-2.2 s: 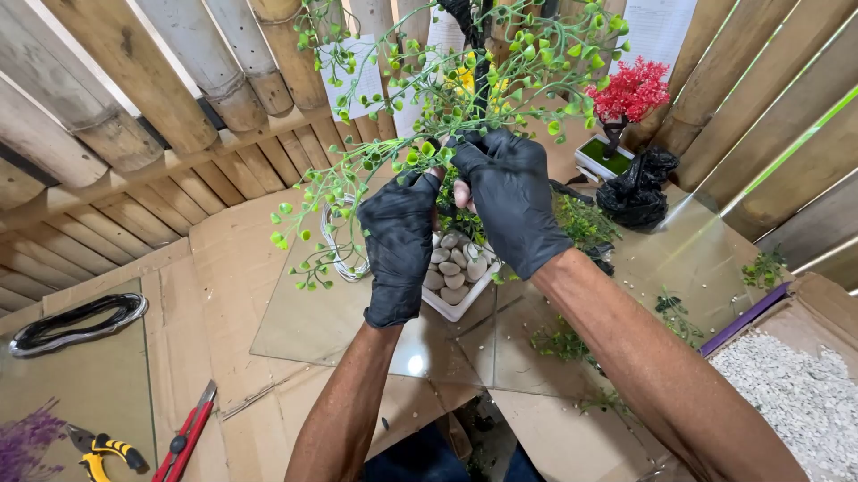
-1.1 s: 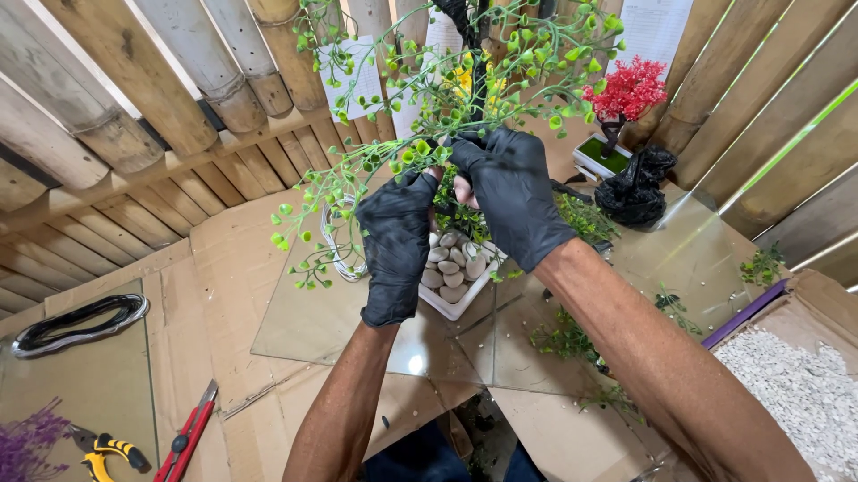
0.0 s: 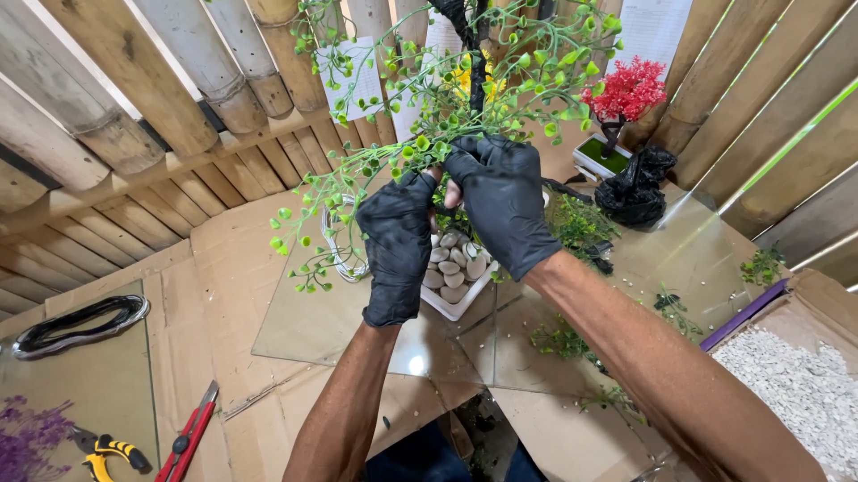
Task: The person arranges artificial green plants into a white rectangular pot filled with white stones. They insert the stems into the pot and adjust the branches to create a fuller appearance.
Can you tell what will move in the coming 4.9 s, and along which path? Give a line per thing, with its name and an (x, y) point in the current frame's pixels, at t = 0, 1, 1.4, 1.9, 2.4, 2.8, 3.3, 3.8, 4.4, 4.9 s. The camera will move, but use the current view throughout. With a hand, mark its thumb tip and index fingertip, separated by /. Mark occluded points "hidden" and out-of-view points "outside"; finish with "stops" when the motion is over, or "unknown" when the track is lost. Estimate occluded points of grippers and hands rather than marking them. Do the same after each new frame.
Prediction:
green round-leaf artificial sprig: (543, 88) (542, 95) (536, 105) (518, 121) (494, 140) (489, 134) (481, 136) stops
left hand: (432, 202)/(435, 164) (430, 198)/(433, 168) (428, 203)/(434, 167) (427, 201)/(437, 166) (437, 191)/(439, 172) (432, 195)/(433, 172) (437, 202)/(436, 181) (412, 263)/(421, 245) (437, 324)/(430, 294) (446, 324)/(430, 292)
right hand: (444, 148)/(434, 178) (445, 150)/(433, 177) (450, 151)/(437, 163) (450, 153)/(440, 166) (436, 155)/(439, 162) (438, 159)/(438, 149) (449, 191)/(443, 166) (578, 308)/(555, 308) (543, 391)/(537, 378) (528, 405)/(524, 397)

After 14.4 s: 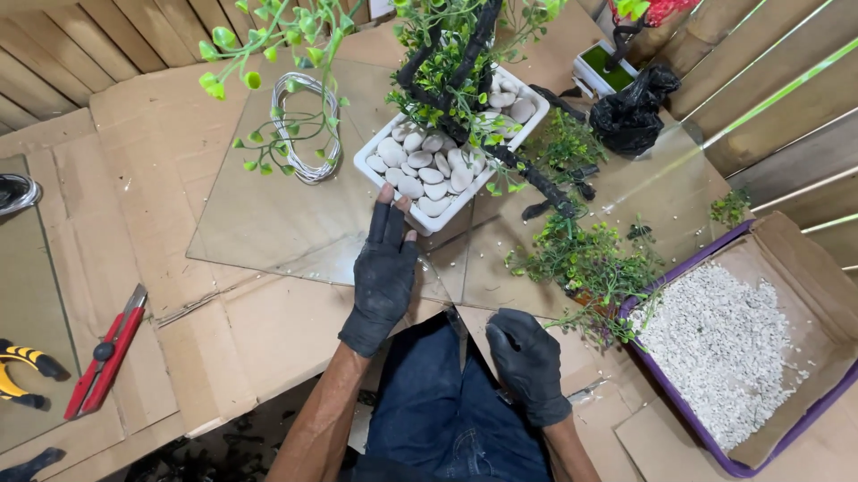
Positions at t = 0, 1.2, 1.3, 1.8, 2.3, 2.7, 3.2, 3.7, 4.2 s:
green round-leaf artificial sprig: hidden hidden hidden hidden hidden hidden (607, 239) (639, 223) (636, 223)
left hand: (410, 237)/(400, 194) (415, 238)/(404, 196) (416, 237)/(408, 197) (416, 239)/(409, 198) (417, 235)/(405, 196) (416, 244)/(417, 220) (463, 287)/(466, 264) (597, 268)/(576, 229) (573, 249)/(566, 231)
right hand: (493, 329)/(494, 321) (497, 338)/(497, 324) (496, 339)/(497, 323) (496, 340)/(495, 325) (576, 317)/(587, 300) (597, 249)/(592, 248) (579, 248)/(578, 236) (635, 232)/(635, 239) (629, 238)/(624, 243)

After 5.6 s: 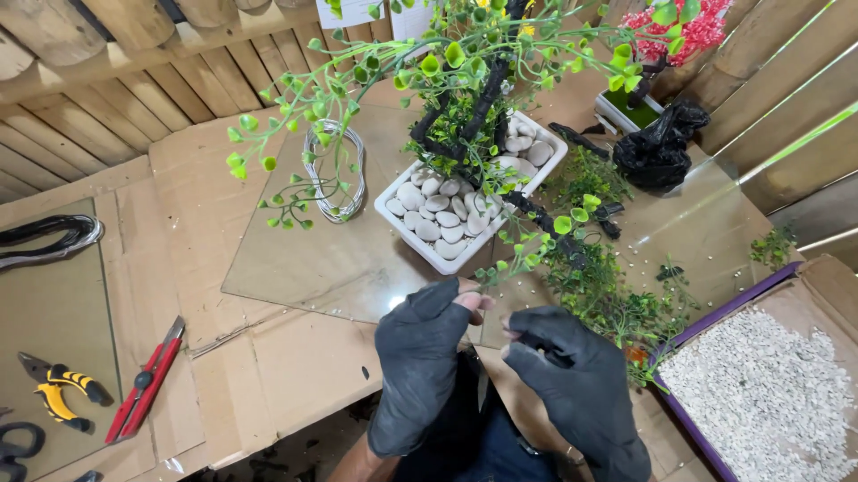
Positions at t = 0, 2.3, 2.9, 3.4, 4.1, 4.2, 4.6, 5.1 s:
green round-leaf artificial sprig: (543, 238) (561, 187) (503, 139) (493, 123) (475, 113) (474, 108) (477, 105) (477, 94)
left hand: (473, 292)/(486, 299) (399, 194)/(406, 170) (425, 147)/(415, 119) (424, 150)/(425, 124) (417, 153)/(423, 128) (419, 155)/(426, 130) (422, 147)/(418, 128) (428, 145)/(418, 128)
right hand: (511, 350)/(509, 324) (461, 157)/(478, 154) (443, 131)/(449, 126) (444, 126)/(449, 117) (437, 128)/(445, 114) (430, 126)/(438, 113) (437, 133)/(451, 116) (431, 129)/(429, 154)

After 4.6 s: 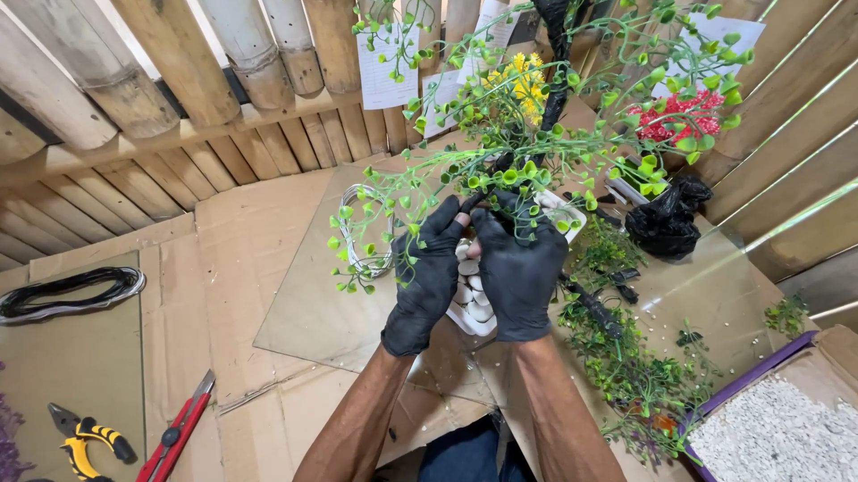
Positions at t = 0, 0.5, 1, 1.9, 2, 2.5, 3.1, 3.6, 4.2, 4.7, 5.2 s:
green round-leaf artificial sprig: (512, 187) (512, 178) (510, 169) (514, 182) (512, 181) (515, 176) (503, 174) (506, 181) (505, 157) stops
left hand: (460, 220)/(456, 203) (466, 218)/(456, 203) (467, 219)/(457, 201) (448, 221)/(451, 198) (453, 221)/(454, 200) (460, 216)/(455, 196) (465, 217)/(458, 204) (459, 218)/(456, 196) (455, 240)/(449, 217) (445, 277)/(437, 248) (440, 283)/(399, 259)
right hand: (482, 213)/(493, 198) (475, 208)/(473, 230) (475, 199)/(466, 222) (476, 228)/(467, 222) (474, 220)/(463, 221) (481, 209)/(473, 213) (479, 206)/(466, 227) (478, 213)/(467, 223) (477, 314)/(472, 296) (552, 366)/(545, 352) (540, 377)/(535, 368)

